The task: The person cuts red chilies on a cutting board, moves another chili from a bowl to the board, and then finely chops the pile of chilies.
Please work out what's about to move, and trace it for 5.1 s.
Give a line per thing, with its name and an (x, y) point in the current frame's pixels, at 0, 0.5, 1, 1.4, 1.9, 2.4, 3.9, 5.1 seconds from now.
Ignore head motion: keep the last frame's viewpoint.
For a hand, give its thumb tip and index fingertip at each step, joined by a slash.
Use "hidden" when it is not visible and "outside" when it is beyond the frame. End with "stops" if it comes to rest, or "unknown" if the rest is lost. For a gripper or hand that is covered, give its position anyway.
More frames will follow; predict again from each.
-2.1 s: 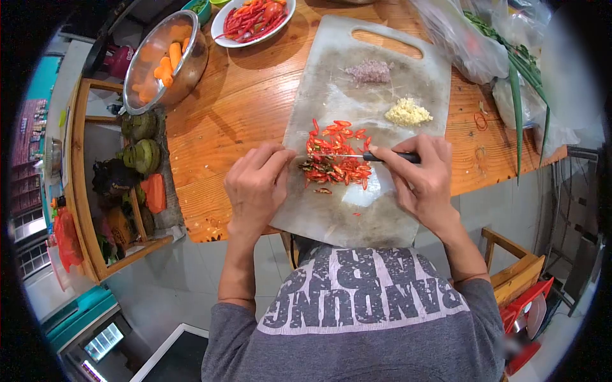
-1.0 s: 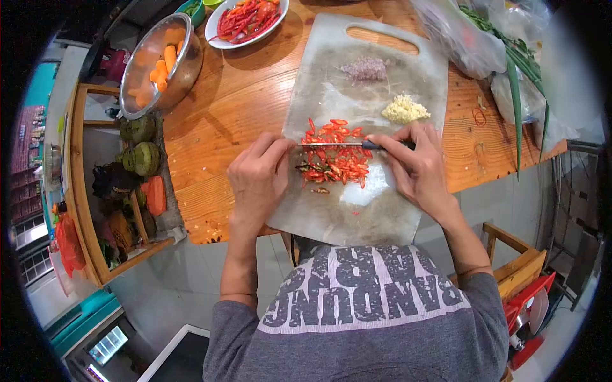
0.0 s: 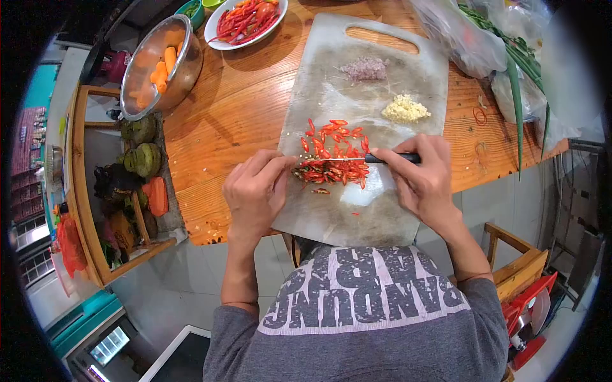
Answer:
black-handled kitchen knife: (360, 159) (363, 154) (359, 142) (364, 119) (364, 152) (354, 135) (361, 146) (358, 155)
left hand: (285, 166)/(290, 159) (289, 159)/(292, 154) (289, 145)/(291, 142) (289, 124)/(294, 118) (290, 156)/(295, 149) (282, 149)/(286, 142) (289, 152)/(291, 148) (289, 159)/(290, 155)
right hand: (395, 168)/(380, 152) (395, 161)/(382, 145) (394, 154)/(378, 135) (401, 138)/(385, 115) (399, 161)/(384, 144) (388, 147)/(372, 128) (395, 155)/(379, 137) (393, 164)/(377, 147)

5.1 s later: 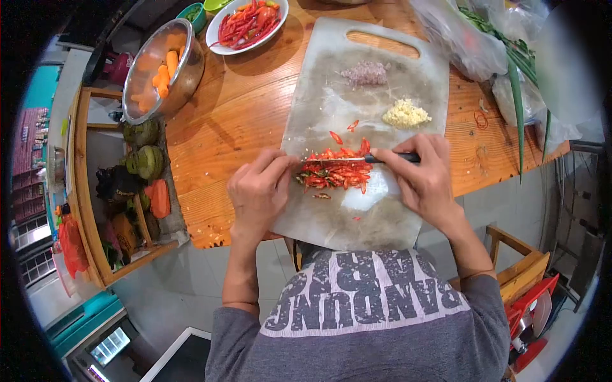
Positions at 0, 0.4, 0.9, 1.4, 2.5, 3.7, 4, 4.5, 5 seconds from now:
black-handled kitchen knife: (360, 159) (363, 158) (357, 152) (356, 148) (361, 156) (360, 181) (361, 177) (362, 160) (361, 147)
left hand: (292, 163)/(293, 159) (287, 164)/(292, 157) (289, 155)/(290, 151) (286, 157)/(289, 152) (291, 154)/(295, 146) (288, 171)/(295, 163) (290, 167)/(297, 157) (289, 163)/(297, 154) (290, 160)/(296, 152)
right hand: (395, 168)/(379, 152) (400, 166)/(383, 151) (391, 160)/(372, 145) (389, 155)/(372, 138) (400, 165)/(380, 144) (403, 203)/(378, 179) (395, 194)/(376, 170) (401, 171)/(379, 153) (395, 157)/(378, 139)

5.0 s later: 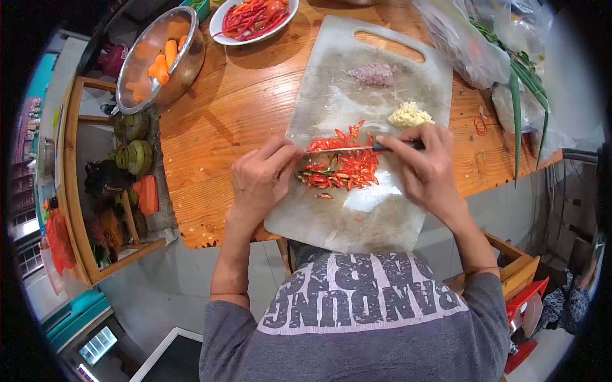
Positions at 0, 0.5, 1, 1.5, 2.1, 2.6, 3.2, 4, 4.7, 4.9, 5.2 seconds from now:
black-handled kitchen knife: (366, 148) (366, 145) (367, 156) (366, 156) (367, 147) (393, 132) (389, 148) (365, 124) (367, 168) (374, 172) (377, 170)
left hand: (290, 159)/(298, 151) (293, 153)/(297, 146) (295, 157)/(299, 150) (295, 157)/(296, 151) (291, 145)/(298, 139) (324, 112)/(332, 105) (312, 142)/(317, 134) (294, 118)/(295, 112) (294, 159)/(297, 154) (300, 149)/(306, 144) (306, 144)/(311, 140)
right hand: (400, 159)/(385, 141) (398, 151)/(382, 131) (401, 168)/(385, 149) (402, 166)/(383, 151) (401, 161)/(384, 142) (423, 156)/(410, 129) (421, 169)/(410, 146) (396, 142)/(384, 119) (407, 190)/(386, 163) (404, 193)/(393, 168) (403, 192)/(395, 169)

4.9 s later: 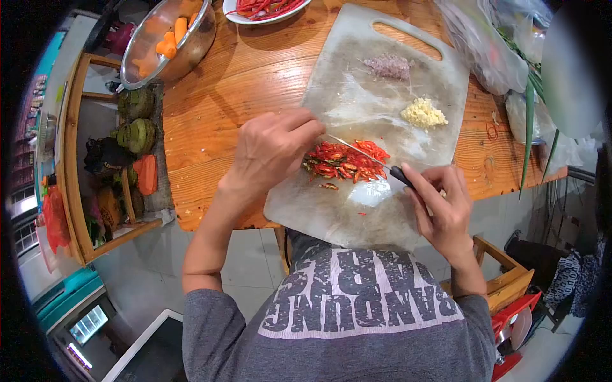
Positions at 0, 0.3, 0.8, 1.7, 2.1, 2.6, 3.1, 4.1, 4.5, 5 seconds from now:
black-handled kitchen knife: (384, 166) (388, 164) (383, 159) (382, 169) (379, 173) (378, 169) (388, 154) (381, 162) (381, 144) (384, 140)
left hand: (308, 135)/(315, 131) (315, 131)/(321, 127) (306, 141)/(312, 134) (309, 146)/(314, 141) (309, 147)/(313, 142) (305, 147)/(310, 144) (305, 140)/(310, 136) (309, 138)/(313, 133) (302, 138)/(306, 131) (307, 132)/(311, 126)
right hand: (412, 191)/(404, 164) (411, 189)/(405, 165) (415, 181)/(403, 155) (414, 189)/(403, 164) (406, 195)/(399, 175) (407, 184)/(399, 162) (418, 172)/(410, 152) (409, 180)/(401, 160) (405, 159)/(399, 140) (410, 164)/(403, 143)

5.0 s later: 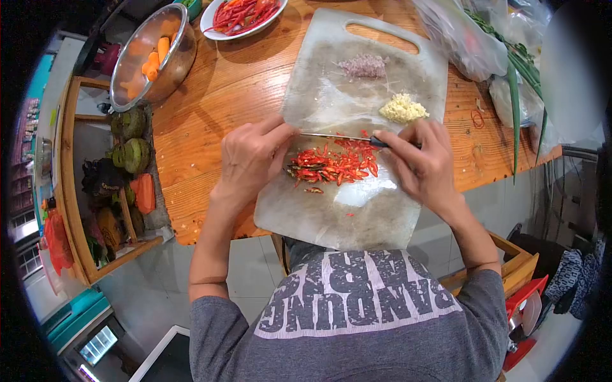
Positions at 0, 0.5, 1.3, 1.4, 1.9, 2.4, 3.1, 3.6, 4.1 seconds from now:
black-handled kitchen knife: (363, 139) (362, 149) (368, 149) (367, 147) (366, 141) (361, 140) (412, 144) (362, 157) (394, 164)
left hand: (288, 140)/(291, 133) (285, 142)/(292, 134) (292, 141)/(297, 135) (292, 141)/(297, 135) (290, 141)/(293, 135) (283, 142)/(289, 134) (341, 110)/(343, 113) (283, 132)/(293, 125) (329, 122)/(337, 121)
right hand: (393, 161)/(382, 140) (389, 169)/(376, 152) (400, 164)/(386, 144) (399, 169)/(385, 148) (396, 159)/(387, 143) (390, 161)/(378, 143) (431, 164)/(431, 143) (383, 176)/(380, 155) (408, 186)/(412, 166)

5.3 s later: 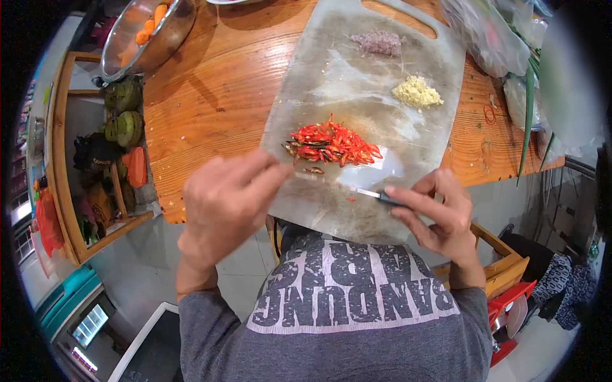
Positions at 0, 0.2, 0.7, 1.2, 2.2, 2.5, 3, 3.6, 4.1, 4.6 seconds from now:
black-handled kitchen knife: (371, 194) (362, 210) (368, 175) (350, 180) (327, 174) (354, 178) (362, 158) (366, 149) (364, 157) (364, 156)
left hand: (276, 180)/(282, 173) (284, 202)/(285, 196) (284, 162)/(287, 154) (280, 146)/(283, 139) (262, 132)/(270, 123) (287, 130)/(299, 124) (286, 127)/(287, 119) (284, 127)/(289, 124) (282, 133)/(290, 126) (280, 133)/(287, 128)
right hand: (397, 210)/(390, 187) (388, 224)/(378, 205) (396, 193)/(389, 174) (371, 202)/(371, 181) (352, 208)/(338, 177) (376, 211)/(370, 177) (391, 187)/(381, 159) (403, 173)/(392, 148) (398, 175)/(389, 151) (394, 178)/(389, 155)

